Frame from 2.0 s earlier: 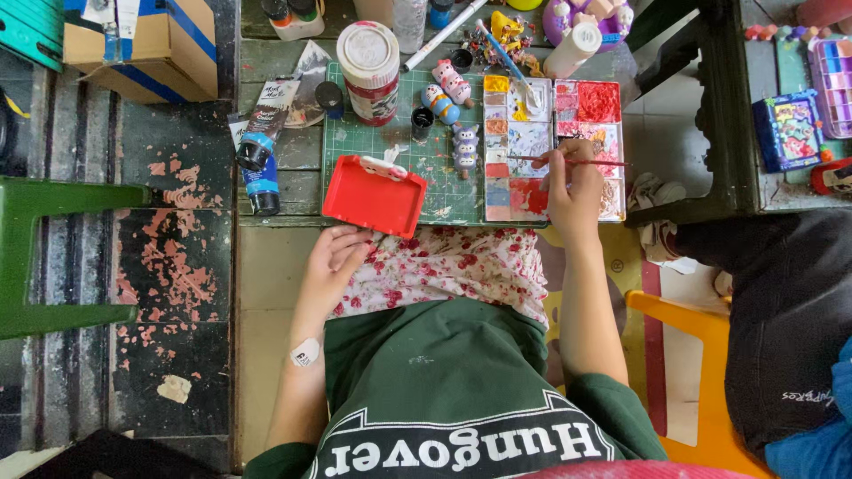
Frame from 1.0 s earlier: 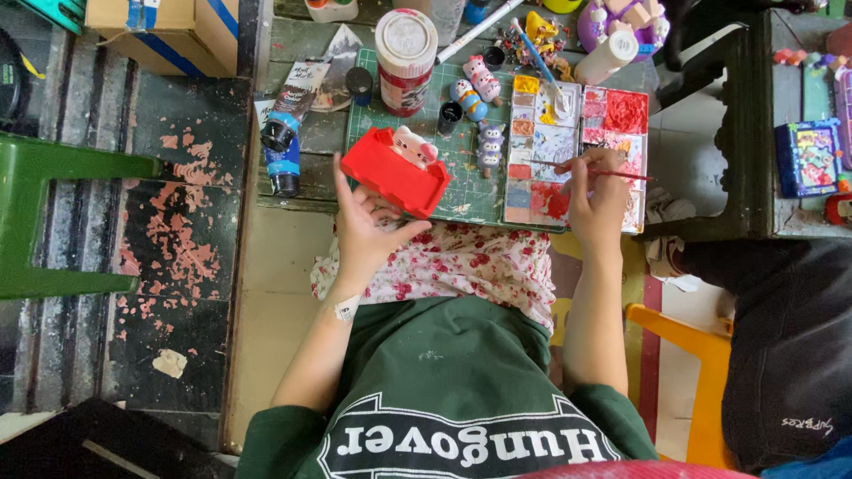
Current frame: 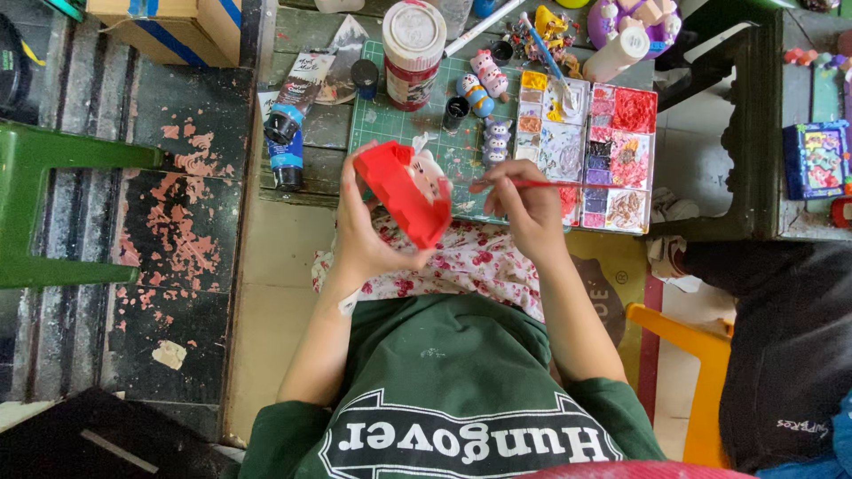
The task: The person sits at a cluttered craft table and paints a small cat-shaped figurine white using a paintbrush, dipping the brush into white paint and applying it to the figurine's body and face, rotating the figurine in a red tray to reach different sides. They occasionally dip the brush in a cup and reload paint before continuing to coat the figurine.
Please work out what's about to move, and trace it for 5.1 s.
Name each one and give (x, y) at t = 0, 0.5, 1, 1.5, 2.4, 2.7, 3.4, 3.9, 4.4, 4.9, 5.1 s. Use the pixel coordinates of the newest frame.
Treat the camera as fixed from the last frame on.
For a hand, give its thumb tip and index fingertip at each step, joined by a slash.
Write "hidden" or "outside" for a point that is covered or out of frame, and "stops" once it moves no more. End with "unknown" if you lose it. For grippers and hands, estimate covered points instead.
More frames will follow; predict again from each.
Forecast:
red tray with white cat figurine: (405, 193) (415, 269) (424, 283) (424, 284) (423, 285) (423, 286) (422, 284) (423, 289) (417, 281) (378, 267) (362, 263)
thin red paintbrush: (552, 184) (577, 250) (563, 286) (554, 300) (555, 304) (553, 306) (551, 306) (551, 311) (592, 268) (621, 187) (614, 177)
left hand: (437, 242)/(362, 144) (426, 282)/(375, 191) (449, 363)/(397, 205) (451, 370)/(398, 209) (450, 370)/(397, 211) (450, 370)/(397, 212) (449, 371)/(396, 210) (450, 376)/(398, 216) (447, 354)/(387, 207) (411, 323)/(333, 201) (394, 310)/(309, 197)
right hand: (503, 182)/(499, 179) (513, 254)/(507, 255) (493, 280)/(490, 273) (482, 286)/(479, 277) (483, 287)/(480, 280) (479, 290)/(476, 285) (477, 291)/(474, 286) (479, 297)/(477, 292) (543, 261)/(545, 255) (596, 172)/(592, 174) (591, 164)/(587, 170)

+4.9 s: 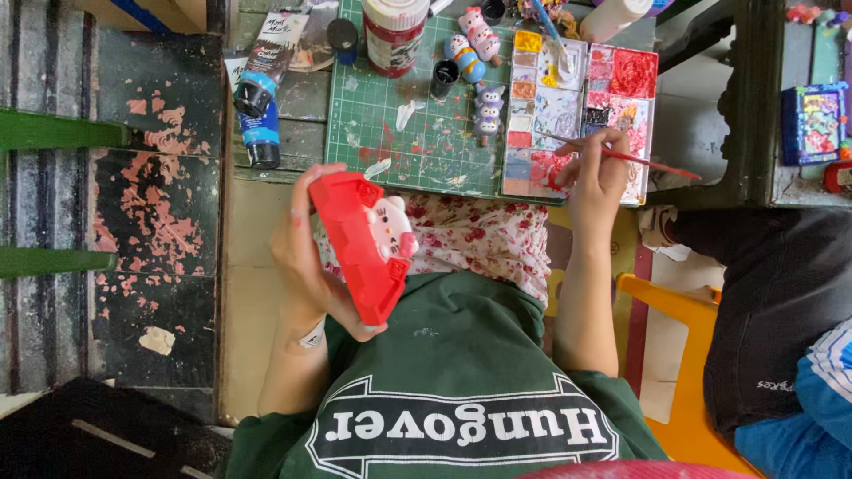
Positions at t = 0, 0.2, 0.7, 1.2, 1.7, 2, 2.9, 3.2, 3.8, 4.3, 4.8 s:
red tray with white cat figurine: (362, 245) (345, 241) (338, 241) (343, 242) (343, 242) (340, 240) (385, 154) (365, 123) (365, 115) (362, 161) (358, 185)
thin red paintbrush: (620, 156) (613, 145) (630, 146) (603, 146) (592, 163) (604, 154) (570, 82) (597, 73) (616, 112) (598, 137) (609, 123)
left hand: (400, 304)/(310, 172) (381, 290)/(283, 168) (375, 301)/(275, 168) (380, 308)/(278, 165) (381, 303)/(281, 166) (376, 306)/(274, 165) (419, 201)/(330, 65) (398, 168)/(310, 35) (391, 159)/(311, 35) (394, 212)/(303, 89) (396, 236)/(301, 110)
right hand: (594, 140)/(590, 142) (589, 131)/(584, 138) (604, 132)/(603, 138) (574, 131)/(583, 131) (571, 145)/(576, 140) (573, 141)/(578, 137) (553, 34)/(555, 39) (582, 51)/(569, 43) (587, 92)/(586, 91) (569, 127)/(572, 133) (566, 116)/(570, 119)

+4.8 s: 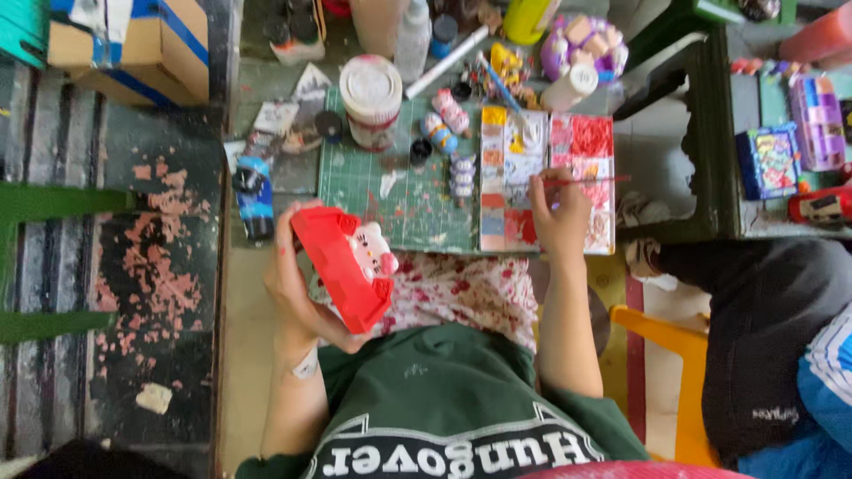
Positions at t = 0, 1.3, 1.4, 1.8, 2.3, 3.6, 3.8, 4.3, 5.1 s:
red tray with white cat figurine: (343, 265) (346, 292) (346, 294) (354, 298) (367, 305) (374, 315) stops
thin red paintbrush: (572, 182) (570, 177) (566, 178) (606, 192) (561, 240) (506, 318) (506, 317) (505, 314) (527, 293)
left hand: (379, 307)/(291, 205) (389, 332)/(298, 221) (391, 341)/(297, 220) (398, 340)/(307, 227) (406, 353)/(324, 233) (420, 371)/(343, 244) stops
right hand: (534, 177)/(538, 179) (536, 175)/(544, 176) (535, 176)/(543, 177) (577, 180)/(569, 185) (525, 237)/(519, 237) (435, 315)/(441, 307) (435, 314)/(442, 306) (436, 311)/(441, 303) (469, 289)/(476, 282)

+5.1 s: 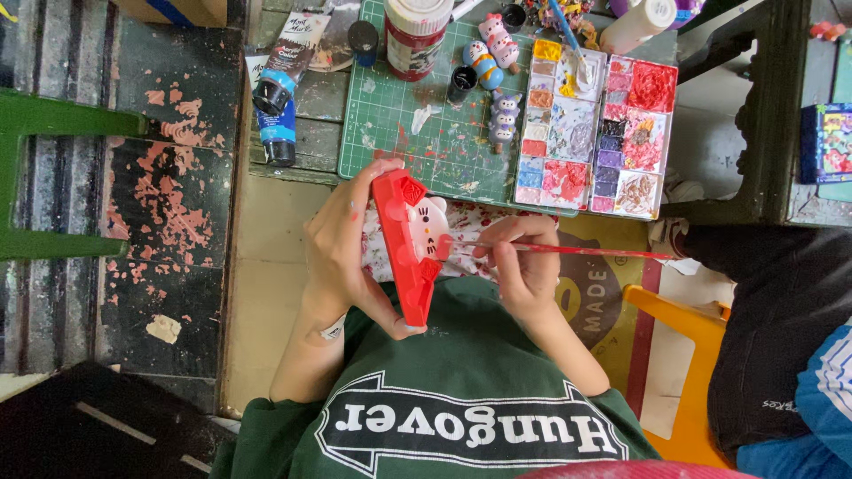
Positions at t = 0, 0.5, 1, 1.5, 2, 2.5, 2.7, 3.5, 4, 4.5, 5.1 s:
red tray with white cat figurine: (410, 243) (409, 240) (429, 162) (415, 159) (425, 151) stops
thin red paintbrush: (566, 250) (583, 232) (637, 97) outside outside outside outside outside outside outside (645, 22)
left hand: (446, 318)/(374, 162) (436, 305)/(371, 165) (453, 225)/(380, 119) (412, 227)/(362, 125) (399, 204)/(361, 112) (532, 60)/outside (578, 48)/outside (798, 129)/(816, 101) (787, 194)/(783, 196) (789, 123)/(786, 127) outside
right hand: (501, 242)/(510, 234) (526, 216)/(534, 209) (615, 45)/(629, 36) outside outside outside outside outside outside outside outside

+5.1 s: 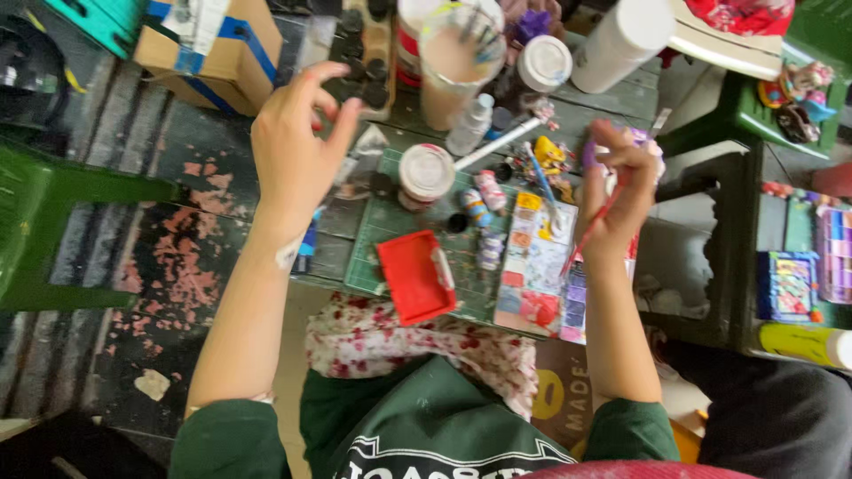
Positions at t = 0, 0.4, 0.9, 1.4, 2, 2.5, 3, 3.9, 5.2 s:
red tray with white cat figurine: (417, 277) (417, 277) (417, 277) (417, 277) (415, 295) (435, 303) (436, 294) (315, 285) (364, 370)
thin red paintbrush: (598, 217) (538, 224) (495, 309) (493, 296) (548, 351) (549, 351) (536, 354) (367, 109) (632, 384)
small orange paint pot with black lid: hidden (349, 102) (452, 265) (455, 258) (508, 306) (509, 305) (498, 311) (348, 82) (353, 121)
left hand: (360, 123)/(350, 100) (365, 100)/(343, 78) (464, 281)/(459, 235) (407, 340)/(369, 256) (429, 337)/(384, 277) (430, 356)/(398, 250) (440, 348)/(393, 244) (339, 327)/(256, 246) (375, 429)/(316, 298)
right hand: (595, 168)/(609, 164) (509, 197)/(526, 189) (452, 284)/(494, 277) (458, 277)/(489, 271) (509, 323)/(544, 324) (511, 322)/(547, 325) (501, 328)/(533, 328) (353, 85)/(348, 54) (607, 349)/(608, 347)

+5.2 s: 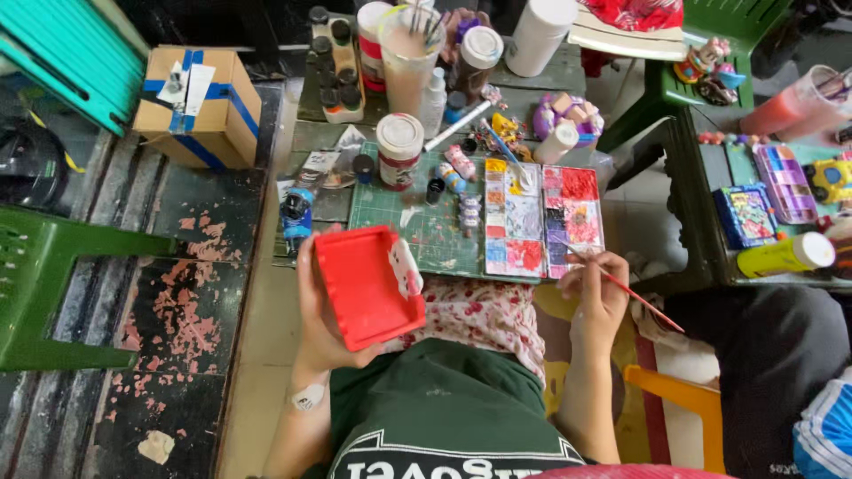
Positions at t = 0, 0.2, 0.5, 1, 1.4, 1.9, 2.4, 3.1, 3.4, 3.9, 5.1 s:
red tray with white cat figurine: (370, 286) (401, 260) (431, 296) (449, 313) (449, 315) (452, 320) (451, 322) stops
thin red paintbrush: (623, 287) (619, 288) (576, 312) (561, 289) (548, 320) (539, 335) (535, 338) (529, 342) (524, 345) (529, 341) (531, 340)
left hand: (389, 340)/(318, 231) (435, 317)/(346, 220) (459, 354)/(388, 245) (470, 368)/(419, 262) (475, 378)/(428, 273) (475, 385)/(435, 291) (476, 379)/(436, 302) stops
right hand: (593, 262)/(593, 261) (586, 267)/(583, 268) (543, 301)/(543, 297) (510, 297)/(508, 296) (486, 307)/(494, 298) (479, 310)/(495, 307) (474, 315)/(488, 310) (466, 319)/(480, 314) stops

